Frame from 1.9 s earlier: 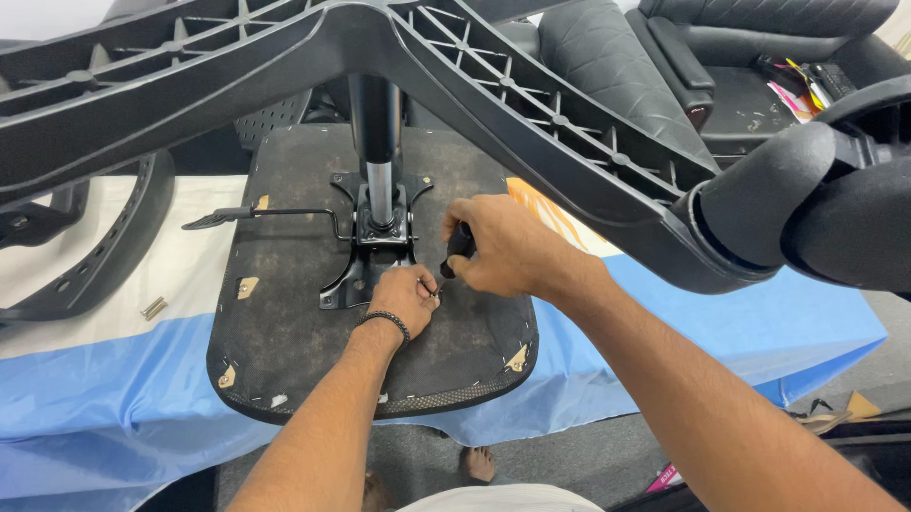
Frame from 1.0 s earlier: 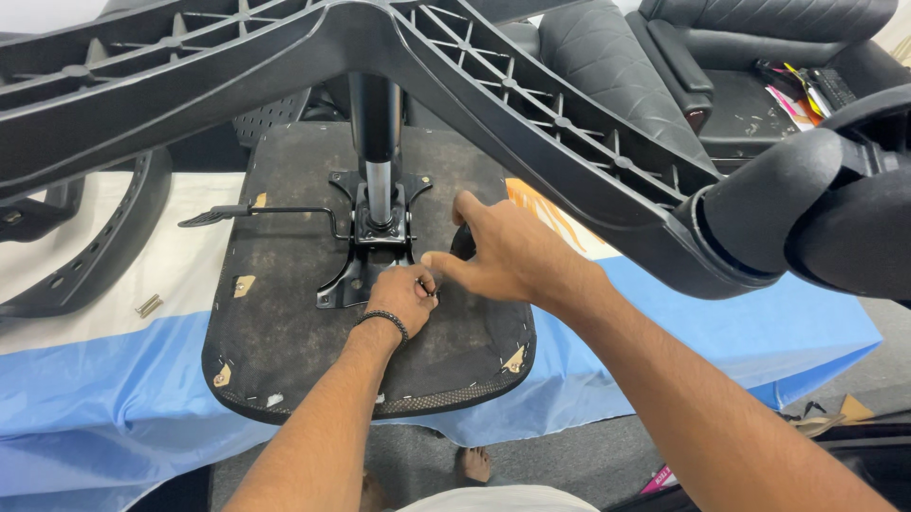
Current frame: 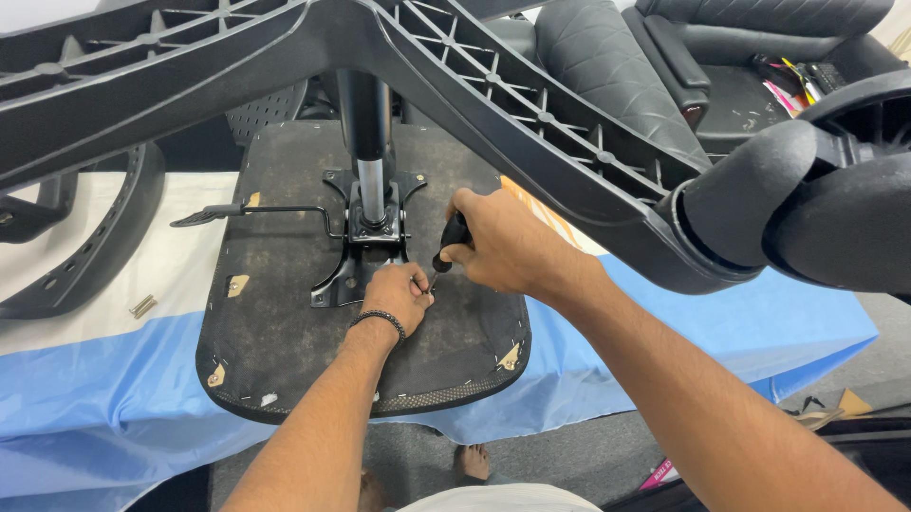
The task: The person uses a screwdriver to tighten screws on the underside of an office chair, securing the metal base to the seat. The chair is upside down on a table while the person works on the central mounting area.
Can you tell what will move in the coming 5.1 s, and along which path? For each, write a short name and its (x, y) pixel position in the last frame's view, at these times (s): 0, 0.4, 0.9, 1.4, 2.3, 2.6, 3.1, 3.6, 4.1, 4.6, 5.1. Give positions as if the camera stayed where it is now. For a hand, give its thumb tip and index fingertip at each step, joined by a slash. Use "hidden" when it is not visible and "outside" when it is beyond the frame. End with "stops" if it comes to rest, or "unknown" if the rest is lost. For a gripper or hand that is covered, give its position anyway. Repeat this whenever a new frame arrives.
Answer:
right hand: (449, 258)/(458, 226) (434, 248)/(451, 226) (424, 250)/(446, 228) (432, 253)/(456, 227) (439, 255)/(445, 226) (431, 249)/(449, 228) (432, 251)/(442, 210) (447, 253)/(438, 227) (443, 247)/(450, 219) (441, 244)/(459, 218) (434, 243)/(459, 226)

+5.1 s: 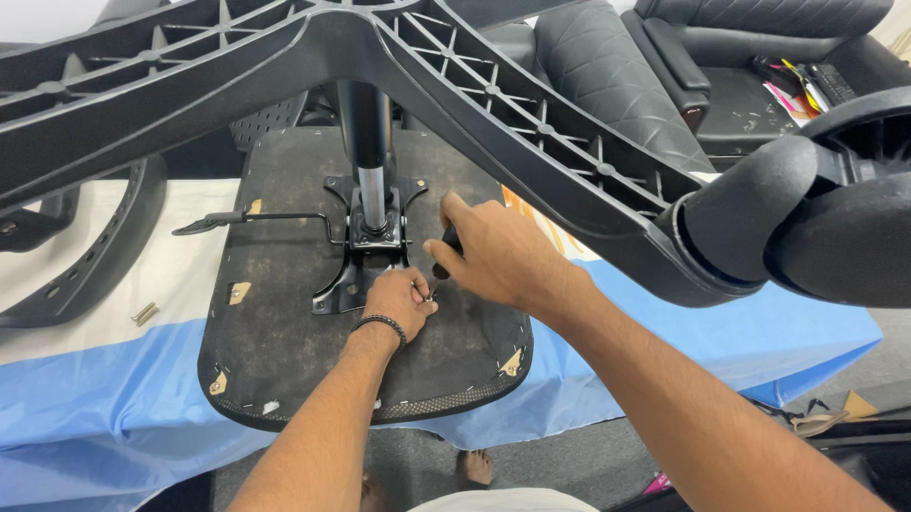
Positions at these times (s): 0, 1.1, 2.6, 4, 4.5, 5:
right hand: (436, 249)/(461, 231) (438, 242)/(466, 229) (452, 262)/(450, 224) (438, 236)/(464, 221) (438, 257)/(450, 226) (441, 257)/(450, 215)

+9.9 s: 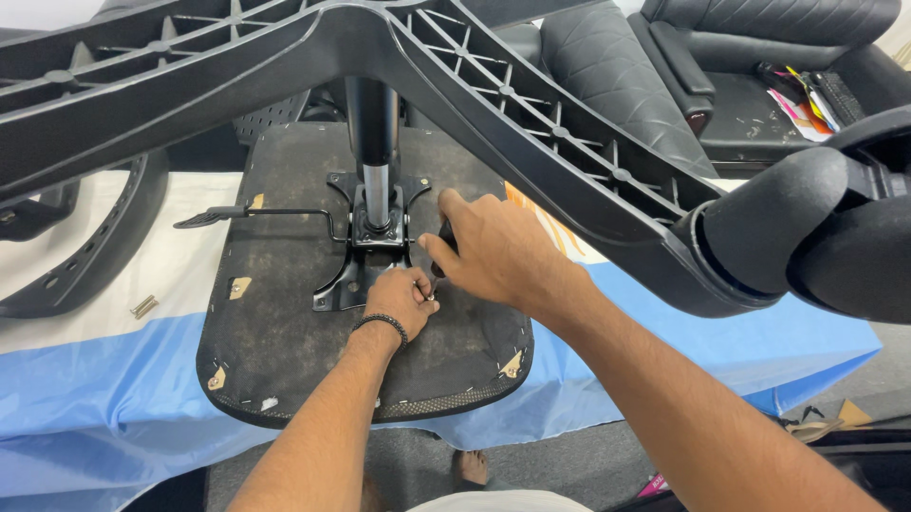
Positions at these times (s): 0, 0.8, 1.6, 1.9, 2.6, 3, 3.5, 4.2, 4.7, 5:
right hand: (434, 242)/(459, 226) (447, 263)/(452, 220) (430, 262)/(443, 230) (443, 257)/(450, 229) (445, 262)/(447, 227) (438, 249)/(450, 218) (438, 258)/(447, 229) (431, 237)/(443, 204) (458, 261)/(448, 238) (436, 242)/(464, 224)

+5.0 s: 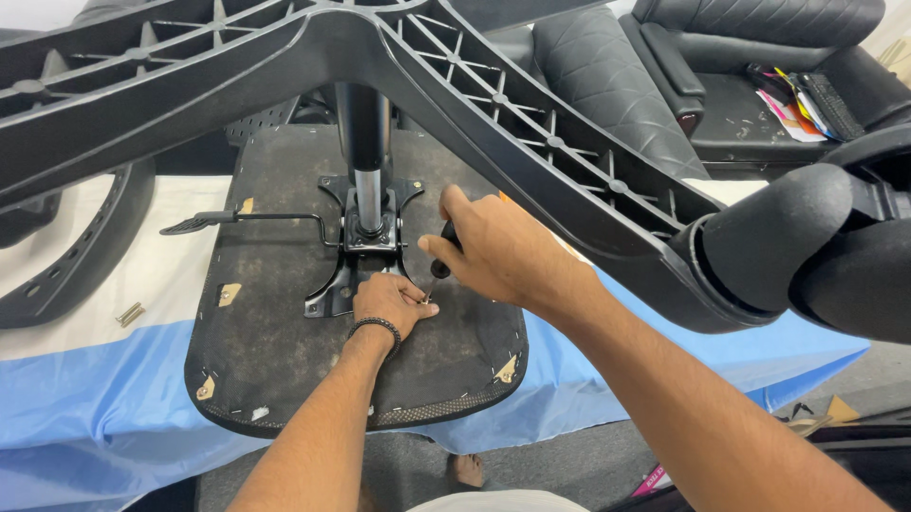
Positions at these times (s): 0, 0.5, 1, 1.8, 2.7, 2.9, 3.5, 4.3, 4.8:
right hand: (430, 244)/(458, 226) (426, 267)/(438, 240) (445, 263)/(443, 236) (415, 240)/(433, 200) (436, 255)/(441, 233) (430, 257)/(420, 226) (447, 264)/(437, 227) (437, 254)/(450, 225) (450, 263)/(447, 230)

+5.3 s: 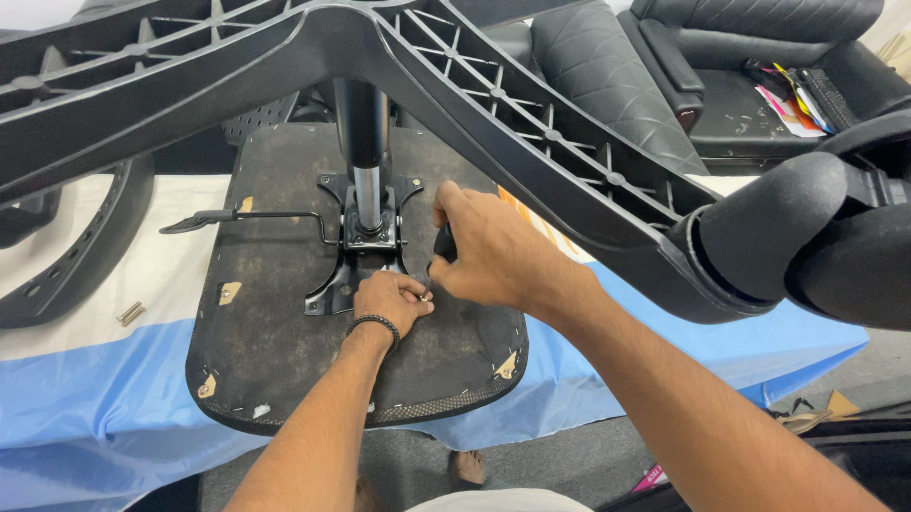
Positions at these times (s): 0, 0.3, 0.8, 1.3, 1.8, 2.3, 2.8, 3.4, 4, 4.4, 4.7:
right hand: (443, 256)/(449, 223) (428, 249)/(447, 216) (432, 261)/(449, 231) (445, 262)/(446, 229) (431, 264)/(443, 222) (449, 264)/(441, 229) (446, 257)/(444, 225) (445, 257)/(445, 220) (445, 262)/(443, 226) (447, 259)/(446, 223) (425, 248)/(449, 224)

